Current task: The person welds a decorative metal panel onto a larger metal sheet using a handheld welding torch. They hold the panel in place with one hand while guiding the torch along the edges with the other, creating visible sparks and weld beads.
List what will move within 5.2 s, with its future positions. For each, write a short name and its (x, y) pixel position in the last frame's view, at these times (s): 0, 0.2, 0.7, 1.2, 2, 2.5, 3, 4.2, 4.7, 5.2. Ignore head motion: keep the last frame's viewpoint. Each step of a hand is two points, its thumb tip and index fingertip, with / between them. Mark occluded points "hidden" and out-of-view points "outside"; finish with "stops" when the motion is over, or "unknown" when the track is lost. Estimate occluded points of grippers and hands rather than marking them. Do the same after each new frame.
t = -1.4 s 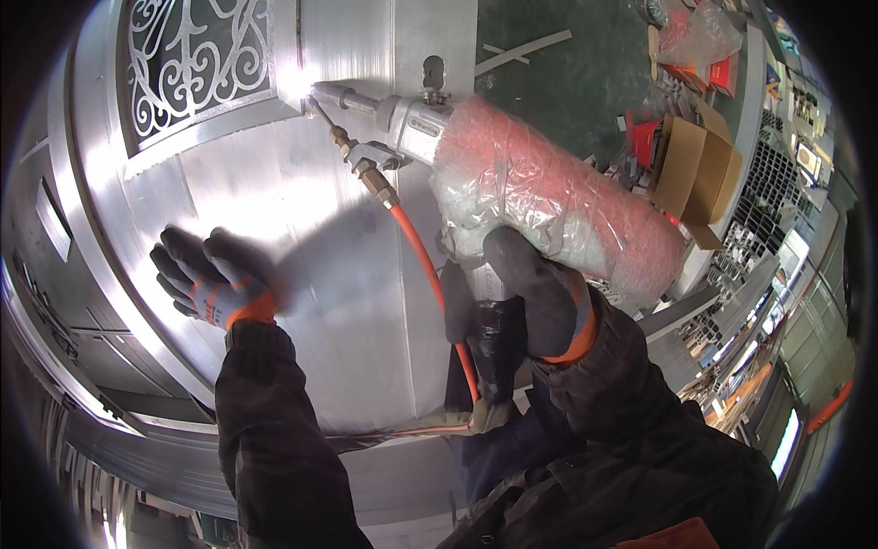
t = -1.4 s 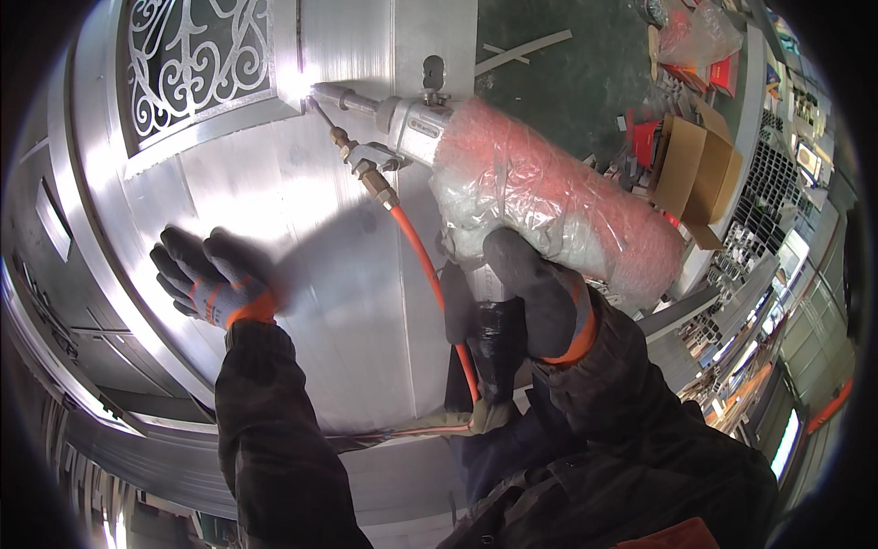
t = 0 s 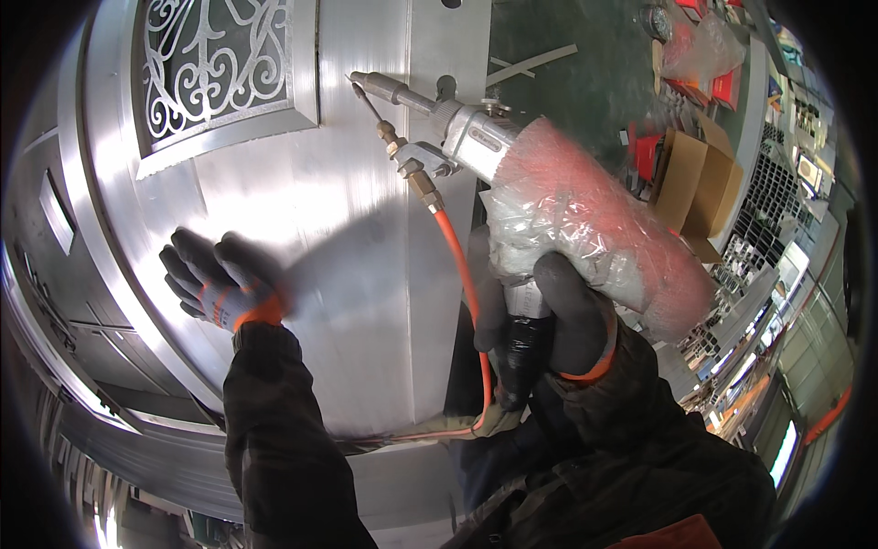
handheld welding torch wrapped in pink bubble wrap: (549, 206) (539, 189) (508, 163) (498, 165) (498, 190) (498, 212) (499, 234) (544, 232) (583, 171) (610, 236)
right hand: (551, 265)/(485, 287) (522, 263)/(489, 283) (487, 217)/(452, 282) (474, 234)/(426, 234) (476, 251)/(425, 255) (484, 275)/(437, 323) (481, 297)/(435, 323) (550, 305)/(473, 337) (615, 202)/(518, 218) (601, 261)/(577, 251)

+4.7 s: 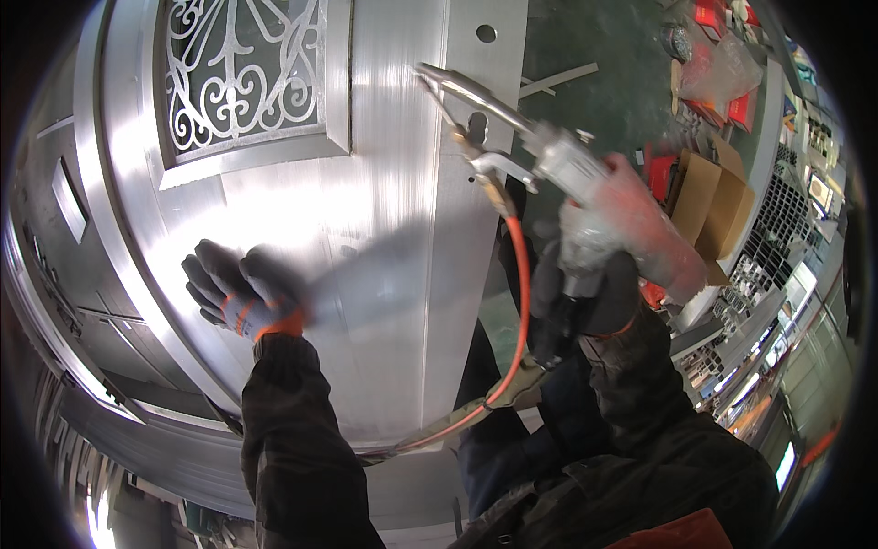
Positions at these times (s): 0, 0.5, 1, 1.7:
handheld welding torch wrapped in pink bubble wrap: (604, 213) (623, 263) (615, 260) (691, 255)
left hand: (259, 255)/(204, 246) (253, 265)/(206, 256) (264, 280)/(228, 282) (258, 243)/(205, 237)
right hand: (631, 244)/(538, 253) (613, 287)/(590, 276) (613, 275)/(591, 267) (689, 282)/(660, 263)

